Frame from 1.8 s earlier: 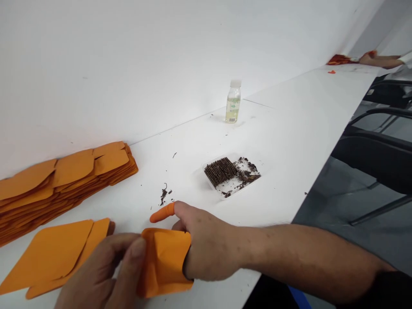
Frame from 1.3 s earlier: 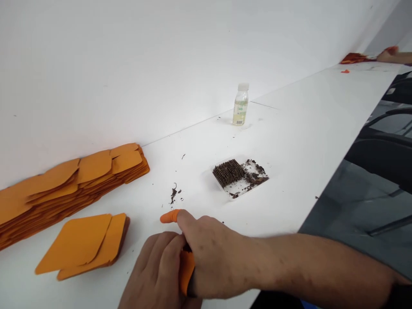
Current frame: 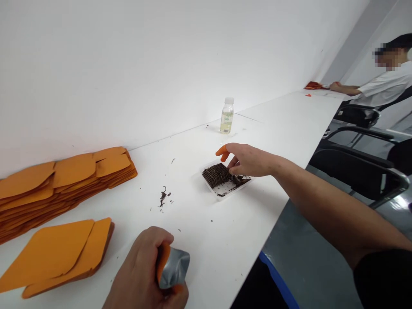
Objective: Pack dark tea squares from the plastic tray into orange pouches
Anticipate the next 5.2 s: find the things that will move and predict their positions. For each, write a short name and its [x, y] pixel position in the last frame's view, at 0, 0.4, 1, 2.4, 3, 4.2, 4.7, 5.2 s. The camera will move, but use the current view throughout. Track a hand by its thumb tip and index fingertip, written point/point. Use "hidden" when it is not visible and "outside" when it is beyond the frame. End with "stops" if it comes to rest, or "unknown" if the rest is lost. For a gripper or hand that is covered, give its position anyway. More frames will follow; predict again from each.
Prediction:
orange pouch: hidden hidden [174, 261] [170, 248] [171, 250] [153, 241] [118, 229] outside
dark tea square: hidden hidden [199, 208] [168, 239] [163, 244] [157, 224] hidden hidden
right hand: [232, 171]/[218, 158] [231, 172]/[216, 156] [211, 205]/[206, 171] [178, 235]/[161, 213] [178, 239]/[172, 248] [156, 245]/[149, 233] [163, 220]/[159, 207] [163, 245]/[155, 231]

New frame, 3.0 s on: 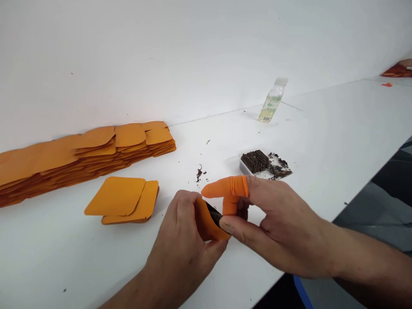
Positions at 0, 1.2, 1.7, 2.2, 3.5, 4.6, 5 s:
orange pouch: [209, 221] [196, 210] [171, 192] [16, 155] [56, 149] stops
dark tea square: [215, 215] [201, 195] hidden hidden hidden hidden hidden
orange pouch: [117, 196] [117, 196] [117, 196] [117, 196] [125, 200] [195, 221] [193, 195]
left hand: [213, 224]/[206, 210] [213, 217]/[184, 198] [160, 174]/[163, 189] [10, 144]/outside [106, 186]/[100, 213] [182, 191]/[173, 213] [194, 200]/[197, 216]
right hand: [228, 214]/[225, 220] [205, 213]/[197, 200] [207, 193]/[201, 181] [200, 216]/[192, 201] [197, 207]/[192, 193] [207, 211]/[203, 208] [204, 189]/[200, 177]

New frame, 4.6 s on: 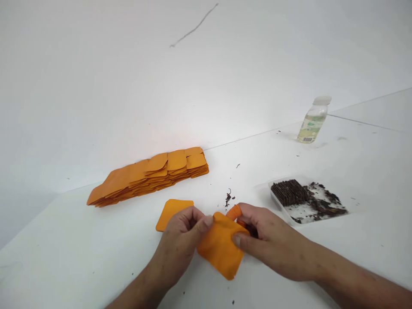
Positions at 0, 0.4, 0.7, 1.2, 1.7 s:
orange pouch: [223, 245] [222, 220] [215, 212] [228, 229] [231, 235]
left hand: [212, 216]/[205, 232] [222, 226]/[225, 241] [213, 215]/[215, 244] [218, 221]/[221, 236] [230, 238]/[233, 263]
right hand: [234, 238]/[230, 234] [230, 217]/[229, 203] [231, 224]/[229, 194] [242, 208]/[236, 189] [237, 199]/[235, 191]

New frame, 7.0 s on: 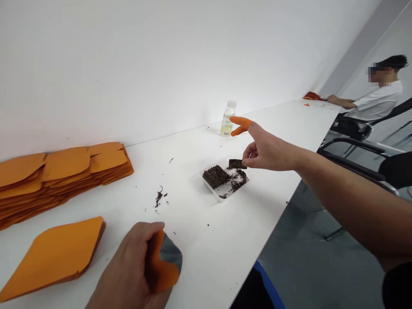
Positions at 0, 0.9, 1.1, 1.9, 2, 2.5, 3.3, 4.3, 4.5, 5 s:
orange pouch: [164, 260] [172, 273] [175, 272] [166, 256] [166, 261] [172, 256] [119, 153] [109, 156] stops
dark tea square: [237, 164] [198, 267] [198, 254] [168, 244] [168, 248] hidden hidden hidden hidden hidden
orange pouch: [54, 255] [54, 255] [54, 255] [54, 255] [54, 255] [54, 255] [54, 255] [54, 255] [54, 255] [45, 259]
left hand: [158, 257]/[162, 229] [164, 277]/[175, 234] [163, 283]/[178, 232] [157, 270]/[158, 220] [158, 272]/[158, 221] [163, 269]/[163, 221] [172, 267]/[149, 229] [113, 244]/[118, 249] [57, 235]/[35, 248] [42, 251]/[8, 280]
right hand: [246, 159]/[234, 116] [200, 251]/[164, 198] [197, 242]/[167, 191] [166, 253]/[158, 208] [163, 254]/[155, 213] [167, 256]/[156, 233] [120, 140]/[129, 136] [108, 160]/[118, 141] [143, 204]/[143, 178] [172, 195]/[172, 174]

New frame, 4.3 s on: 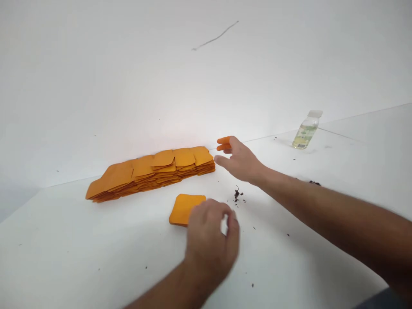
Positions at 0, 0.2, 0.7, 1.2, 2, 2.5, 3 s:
orange pouch: [185, 209] [185, 209] [180, 208] [239, 222] [236, 202] [240, 207] [256, 226]
left hand: [225, 213]/[227, 217] [194, 197]/[184, 200] [180, 203]/[168, 212] [227, 198]/[219, 219] [251, 204]/[244, 223] [254, 209]/[254, 229] unknown
right hand: [215, 157]/[218, 145] [248, 192]/[244, 174] [263, 192]/[259, 176] [256, 206]/[246, 188] [259, 218]/[248, 185] [259, 209]/[250, 185] [253, 228]/[243, 200]

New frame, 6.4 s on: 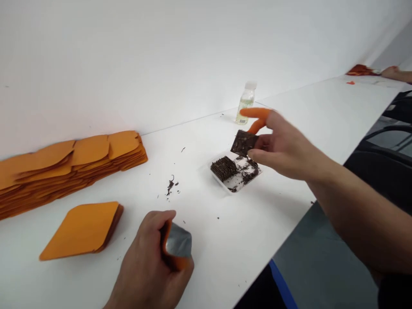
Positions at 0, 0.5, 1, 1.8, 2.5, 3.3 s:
dark tea square: [244, 143] [183, 222] [175, 237] [164, 237] [172, 235] [178, 234]
left hand: [177, 238]/[171, 215] [179, 240]/[165, 215] [183, 241]/[169, 218] [184, 242]/[164, 214] [180, 254]/[169, 211] [181, 265]/[173, 208]
right hand: [248, 156]/[237, 118] [192, 238]/[178, 206] [188, 254]/[166, 242] [174, 246]/[169, 244] [176, 226]/[175, 224] [185, 221]/[169, 220]

